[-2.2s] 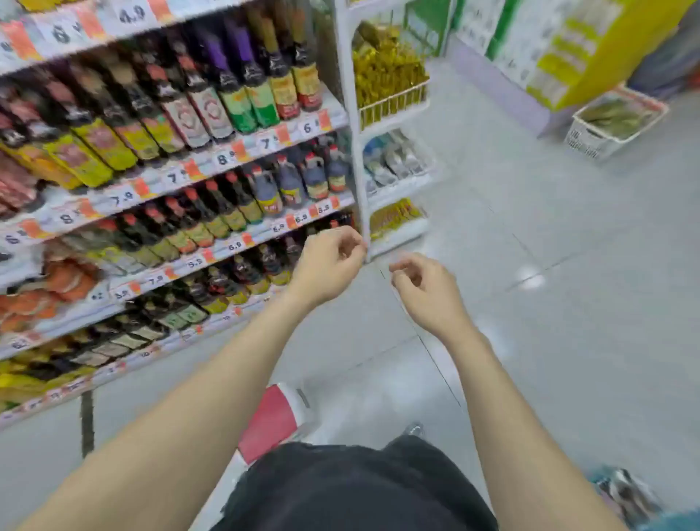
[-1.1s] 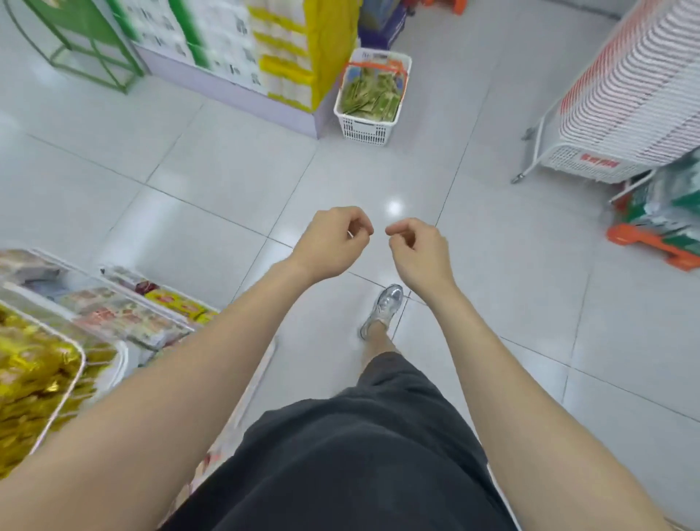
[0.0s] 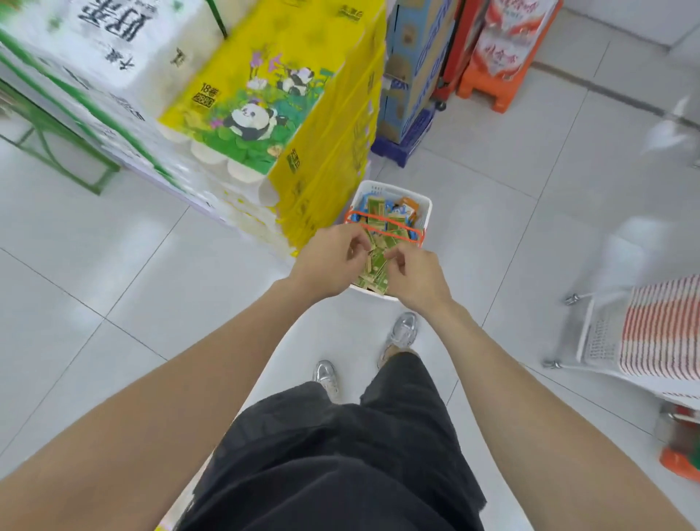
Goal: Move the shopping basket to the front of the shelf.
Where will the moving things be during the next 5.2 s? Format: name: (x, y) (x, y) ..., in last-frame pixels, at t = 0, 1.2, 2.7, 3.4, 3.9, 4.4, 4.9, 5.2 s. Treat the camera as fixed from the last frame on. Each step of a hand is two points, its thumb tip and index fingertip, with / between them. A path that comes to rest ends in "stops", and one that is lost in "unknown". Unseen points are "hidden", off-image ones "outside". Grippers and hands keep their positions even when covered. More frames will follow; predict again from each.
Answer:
white shopping basket with orange handles: (383, 241) (381, 240) (403, 414) outside outside outside outside outside
green sunflower seed packet: hidden (378, 195) (479, 511) outside outside hidden hidden hidden
left hand: (360, 249)/(366, 255) (368, 209)/(369, 210) (468, 449)/(467, 458) outside outside unknown
right hand: (395, 263)/(385, 260) (380, 226)/(383, 226) (458, 481)/(411, 446) outside outside unknown

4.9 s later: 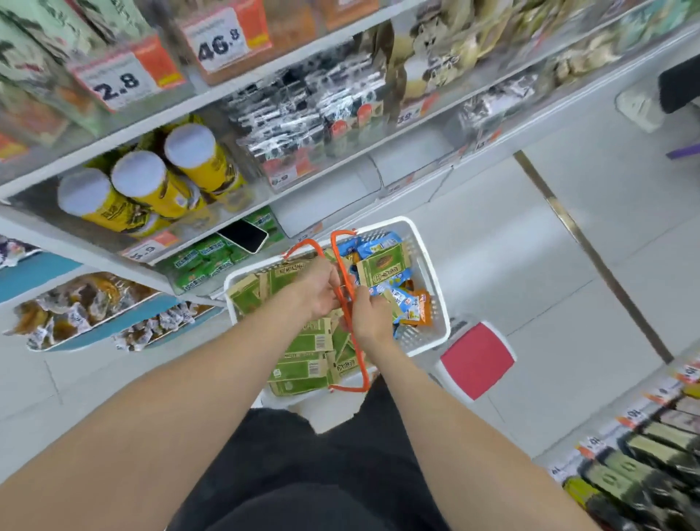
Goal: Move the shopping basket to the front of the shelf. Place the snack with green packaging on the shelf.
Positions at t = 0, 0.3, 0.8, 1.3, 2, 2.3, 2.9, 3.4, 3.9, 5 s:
white shopping basket with orange handles: (337, 307) (362, 275) (378, 272) (372, 262) (377, 268) stops
green sunflower seed packet: (383, 266) (398, 245) (412, 249) (388, 243) stops
left hand: (339, 290)/(343, 274) (358, 254)/(364, 246) (367, 245)/(370, 244) (363, 252)/(359, 251) (366, 266)/(354, 266) (371, 245)/(371, 253) (374, 244)/(379, 247) (354, 239)/(355, 239) (351, 247)/(353, 241) (358, 236)/(358, 237)
right hand: (360, 289)/(341, 315) (380, 251)/(373, 269) (406, 244)/(398, 249) (399, 237)/(397, 237) (418, 251)/(417, 247) (405, 244)/(400, 238) (402, 241)/(389, 238) (363, 244)/(356, 240) (367, 250)/(362, 243) (368, 241)/(368, 242)

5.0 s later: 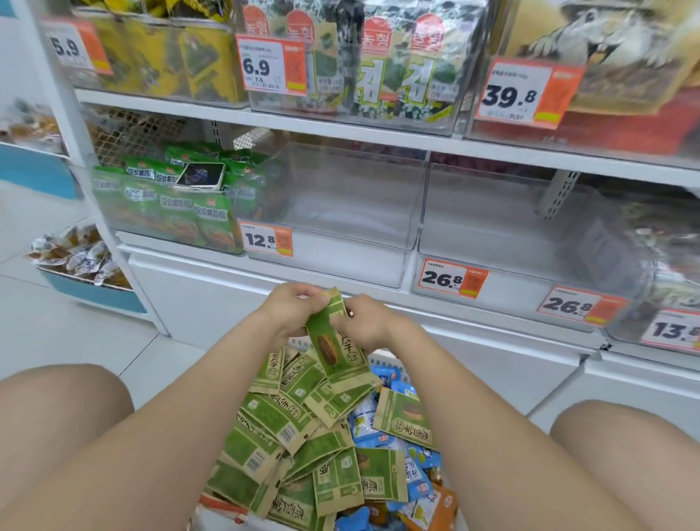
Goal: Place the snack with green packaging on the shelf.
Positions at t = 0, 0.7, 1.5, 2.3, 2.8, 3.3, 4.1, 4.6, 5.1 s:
green sunflower seed packet: (334, 337) (310, 230) (317, 183) (302, 169) stops
green sunflower seed packet: (270, 369) (270, 369) (270, 369) (270, 369) (270, 369) (270, 369) (236, 369) (229, 331) (243, 292)
left hand: (324, 299)/(324, 302) (283, 193)/(303, 212) (272, 214)/(275, 229) (287, 214)/(278, 224) (280, 208)/(267, 217) (268, 208)/(271, 209) (231, 279)/(237, 289) (236, 268)/(234, 288) (268, 251)/(272, 269)
right hand: (331, 319)/(334, 326) (318, 200)/(317, 206) (330, 168)/(336, 175) (318, 173)/(326, 161) (310, 195)/(303, 182) (298, 197)/(292, 200) (250, 355)/(209, 343) (239, 337)/(220, 306) (271, 286)/(246, 265)

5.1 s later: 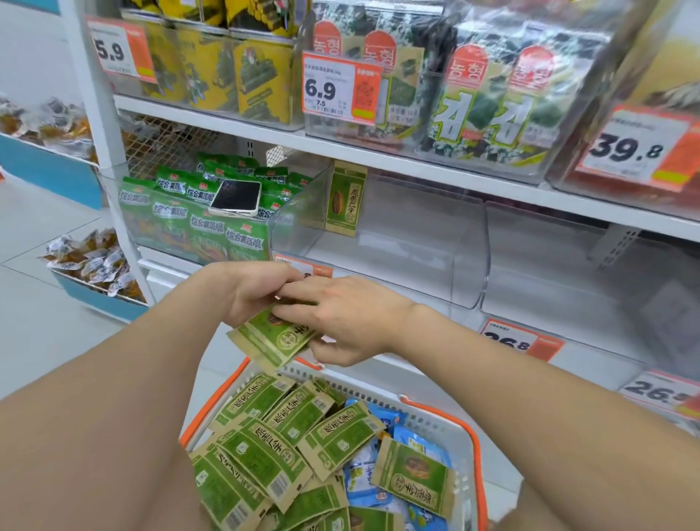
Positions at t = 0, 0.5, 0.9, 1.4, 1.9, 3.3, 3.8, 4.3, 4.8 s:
green sunflower seed packet: (273, 334) (322, 298) (348, 261) (362, 219) (341, 201) stops
green sunflower seed packet: (341, 438) (341, 438) (341, 438) (341, 438) (341, 438) (341, 438) (322, 445) (332, 342) (331, 263)
left hand: (307, 292)/(311, 313) (317, 254)/(336, 265) (334, 231)/(333, 249) (314, 251)/(321, 267) (325, 254)/(309, 266) (305, 341)/(304, 347) (312, 334)/(316, 338) (300, 343)/(308, 319) (324, 225)/(327, 248)
right hand: (312, 339)/(284, 310) (352, 251)/(367, 240) (355, 227)/(359, 238) (378, 210)/(384, 208) (352, 201)/(359, 196) (346, 403)/(345, 387) (350, 451)/(336, 422) (328, 330)/(317, 350) (337, 218)/(345, 239)

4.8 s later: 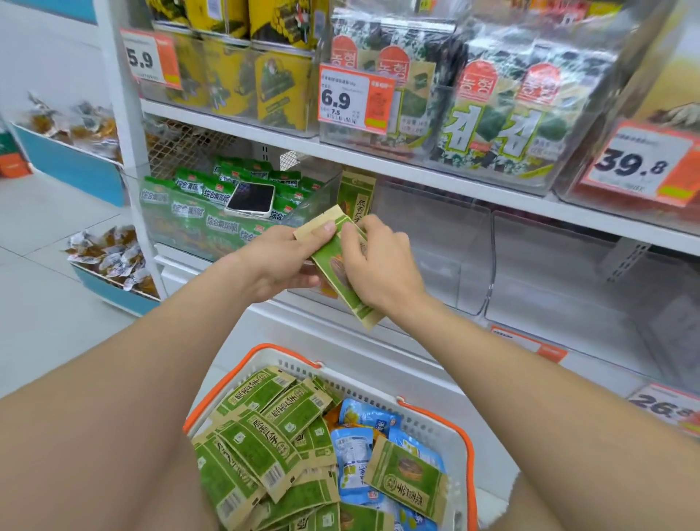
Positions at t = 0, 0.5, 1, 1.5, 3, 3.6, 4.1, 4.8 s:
green sunflower seed packet: (340, 266) (369, 228) (352, 206) stops
green sunflower seed packet: (260, 452) (260, 452) (260, 452) (260, 452) (268, 422) (327, 337) (350, 258) (350, 223)
left hand: (335, 229)/(337, 251) (317, 218)/(323, 226) (340, 251)/(319, 262) (343, 254)/(324, 264) (283, 312)/(297, 322) (306, 314)/(304, 310) (330, 235)/(326, 255) (324, 251)/(319, 265)
right hand: (348, 223)/(354, 243) (380, 206)/(380, 222) (359, 206)/(372, 202) (354, 213)/(378, 208) (278, 433)/(263, 416) (310, 342)/(314, 295) (331, 249)/(352, 223) (359, 224)/(367, 212)

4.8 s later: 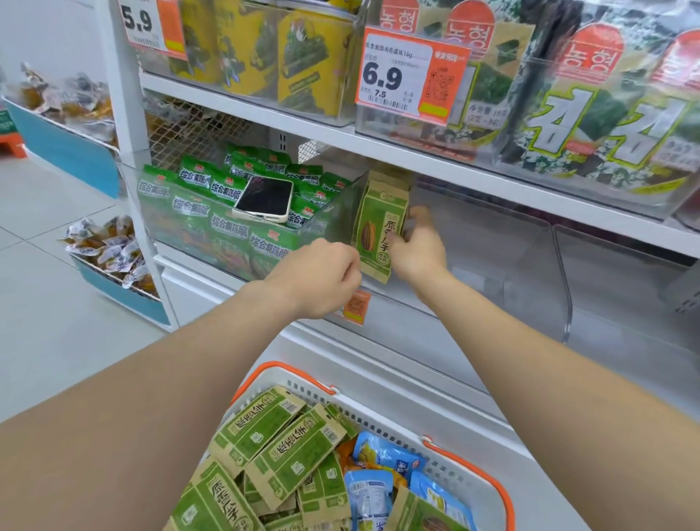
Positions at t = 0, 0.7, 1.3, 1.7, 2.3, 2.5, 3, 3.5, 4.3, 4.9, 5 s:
green sunflower seed packet: (380, 230) (372, 222) (362, 272) (362, 272) (362, 272) (362, 272) (362, 272) (362, 272) (362, 272) hidden hidden
green sunflower seed packet: (424, 516) (424, 516) (424, 516) (424, 516) (424, 516) outside (389, 476) (380, 324) (400, 258) (362, 250) (363, 249)
left hand: (351, 267)/(344, 283) (361, 269)/(352, 284) (365, 284)/(360, 281) (366, 385)/(354, 387) (391, 446)/(391, 447) (378, 440)/(377, 441) (366, 425)/(363, 422) (410, 316)/(393, 329) (355, 224)/(355, 215) (331, 255)/(333, 264) (335, 255)/(335, 262)
right hand: (391, 232)/(401, 218) (389, 223)/(403, 216) (408, 266)/(389, 271) (426, 421)/(416, 438) (410, 521)/(382, 475) outside/(367, 454) (390, 455)/(386, 442) (439, 314)/(438, 321) (413, 252)/(410, 261) (340, 272)/(354, 266) (335, 276)/(350, 266)

